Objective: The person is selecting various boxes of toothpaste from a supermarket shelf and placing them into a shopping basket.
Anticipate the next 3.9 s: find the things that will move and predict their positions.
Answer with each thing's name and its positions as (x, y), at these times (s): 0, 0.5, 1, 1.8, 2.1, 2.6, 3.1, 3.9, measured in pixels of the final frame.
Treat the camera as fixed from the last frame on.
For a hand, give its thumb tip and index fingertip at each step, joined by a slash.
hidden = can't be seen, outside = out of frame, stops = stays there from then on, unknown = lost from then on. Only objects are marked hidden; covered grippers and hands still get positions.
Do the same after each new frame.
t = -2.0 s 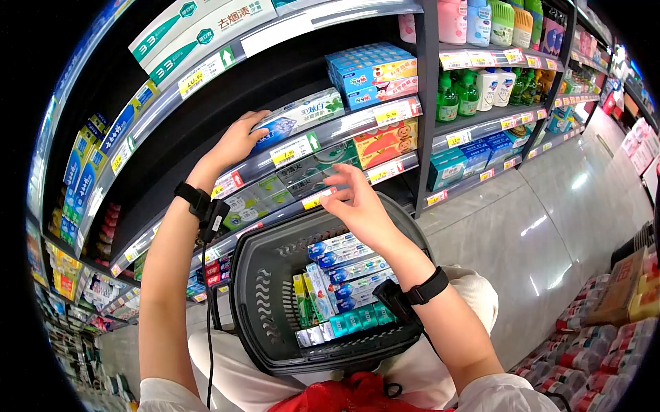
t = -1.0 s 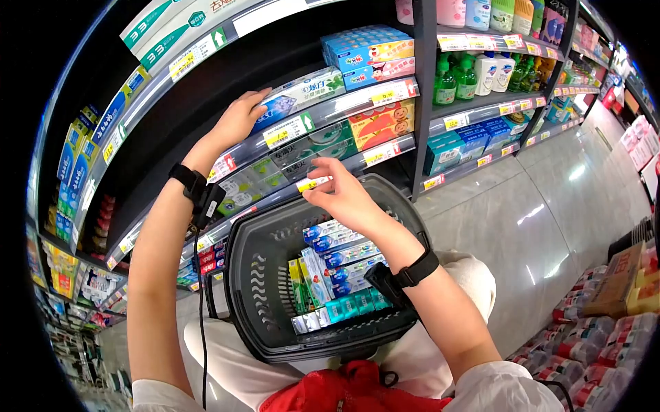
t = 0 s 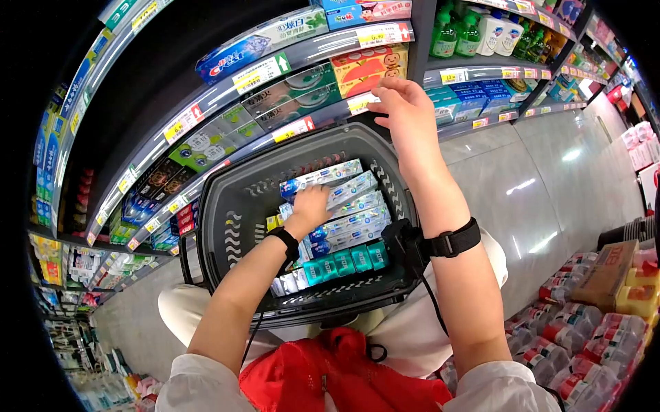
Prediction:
blue and white Crest toothpaste box: (338, 194) (312, 202) (241, 181) (233, 189) (229, 187) (216, 188) stops
left hand: (331, 205)/(325, 183) (293, 201)/(290, 207) (210, 176)/(236, 181) (194, 189)/(216, 188) (190, 185)/(213, 187) (182, 181)/(198, 175) (181, 180)/(202, 177) (181, 179)/(202, 189)
right hand: (382, 88)/(381, 82) (359, 115)/(368, 113) (297, 123)/(300, 134) (290, 144)/(298, 152) (287, 141)/(293, 155) (283, 140)/(287, 141) (301, 125)/(294, 139) (300, 125)/(290, 144)

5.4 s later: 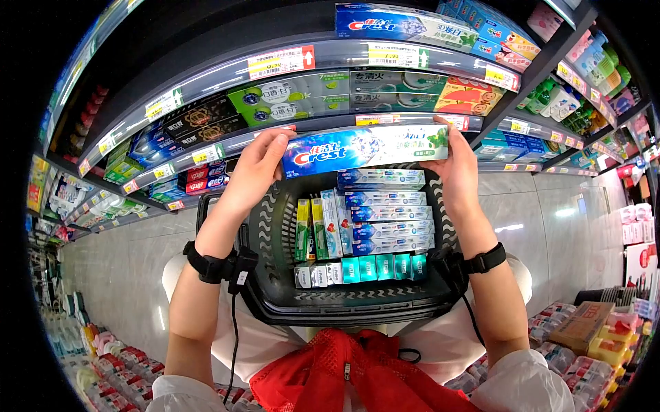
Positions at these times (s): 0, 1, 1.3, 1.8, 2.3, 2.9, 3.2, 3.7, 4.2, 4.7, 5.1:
blue and white Crest toothpaste box: (364, 148) (369, 159) (360, 167) (361, 171) (357, 181) (361, 189) (362, 192) (366, 191) (366, 190) (365, 190) (364, 196)
left hand: (286, 132)/(296, 134) (295, 134)/(303, 134) (286, 130)/(299, 133) (240, 123)/(253, 119) (236, 125)/(251, 118) (241, 126)/(254, 119) (242, 127)/(256, 119) (244, 128)/(258, 119) stops
right hand: (454, 126)/(434, 116) (451, 141)/(428, 137) (429, 153)/(415, 164) (437, 155)/(424, 165) (432, 153)/(417, 159) (431, 158)/(421, 170) (434, 156)/(423, 162) (435, 157)/(429, 168) (436, 156)/(429, 168) (435, 159)/(427, 170) (433, 160)/(425, 173)

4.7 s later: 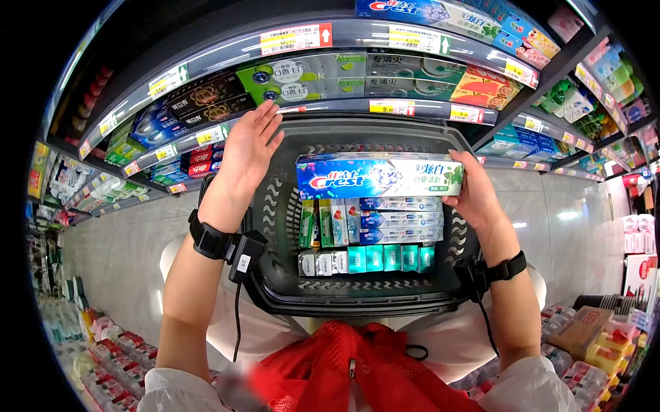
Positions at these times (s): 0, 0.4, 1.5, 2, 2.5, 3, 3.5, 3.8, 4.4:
blue and white Crest toothpaste box: (379, 176) (378, 182) (377, 185) (408, 177) (409, 204) (412, 204) (410, 200) (411, 198) (418, 179)
left hand: (257, 107)/(271, 99) (258, 106)/(273, 100) (264, 110)/(280, 102) (340, 139)/(356, 147) (343, 158)/(355, 169) (346, 163)/(359, 180) (339, 157)/(353, 185) (338, 153)/(354, 183) (345, 163)/(349, 162)
right hand: (454, 148)/(445, 159) (452, 149)/(443, 162) (451, 149)/(441, 161) (484, 149)/(473, 163) (480, 171)/(461, 193) (481, 175)/(460, 203) (478, 174)/(458, 201) (480, 173)/(459, 201) (485, 170)/(462, 192)

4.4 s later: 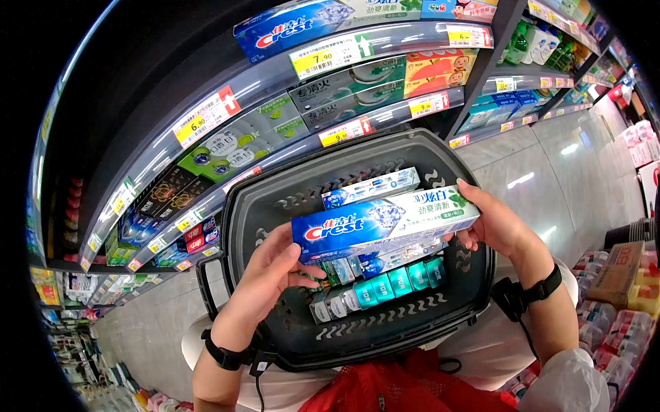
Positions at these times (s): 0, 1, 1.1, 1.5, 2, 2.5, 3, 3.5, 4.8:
blue and white Crest toothpaste box: (385, 221) (383, 230) (384, 229) (383, 232) (378, 239) (374, 223) outside outside hidden
left hand: (297, 241)/(308, 226) (306, 248)/(303, 212) (304, 248)/(303, 212) (304, 248)/(303, 212) (302, 237)/(312, 229) (308, 282)/(292, 221) (276, 244)/(261, 190) (263, 246)/(254, 196) (208, 212)/(222, 184)
right hand: (462, 177)/(444, 210) (463, 186)/(440, 195) (464, 186)/(441, 195) (463, 188)/(441, 198) (447, 195)/(435, 218) (436, 209)/(422, 178) outside outside (385, 195)/(373, 180)

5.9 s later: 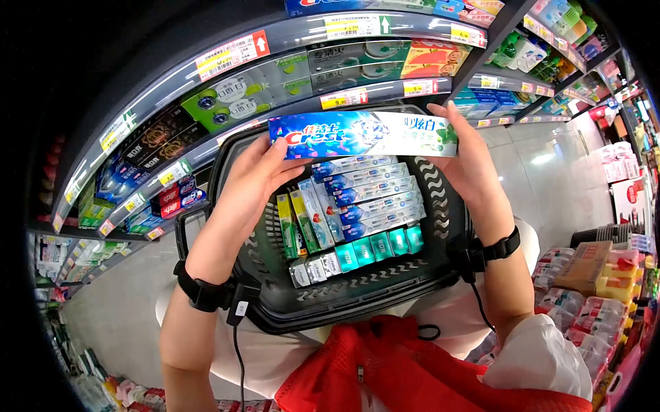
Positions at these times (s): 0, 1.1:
left hand: (287, 135)/(300, 134) (249, 122)/(274, 123)

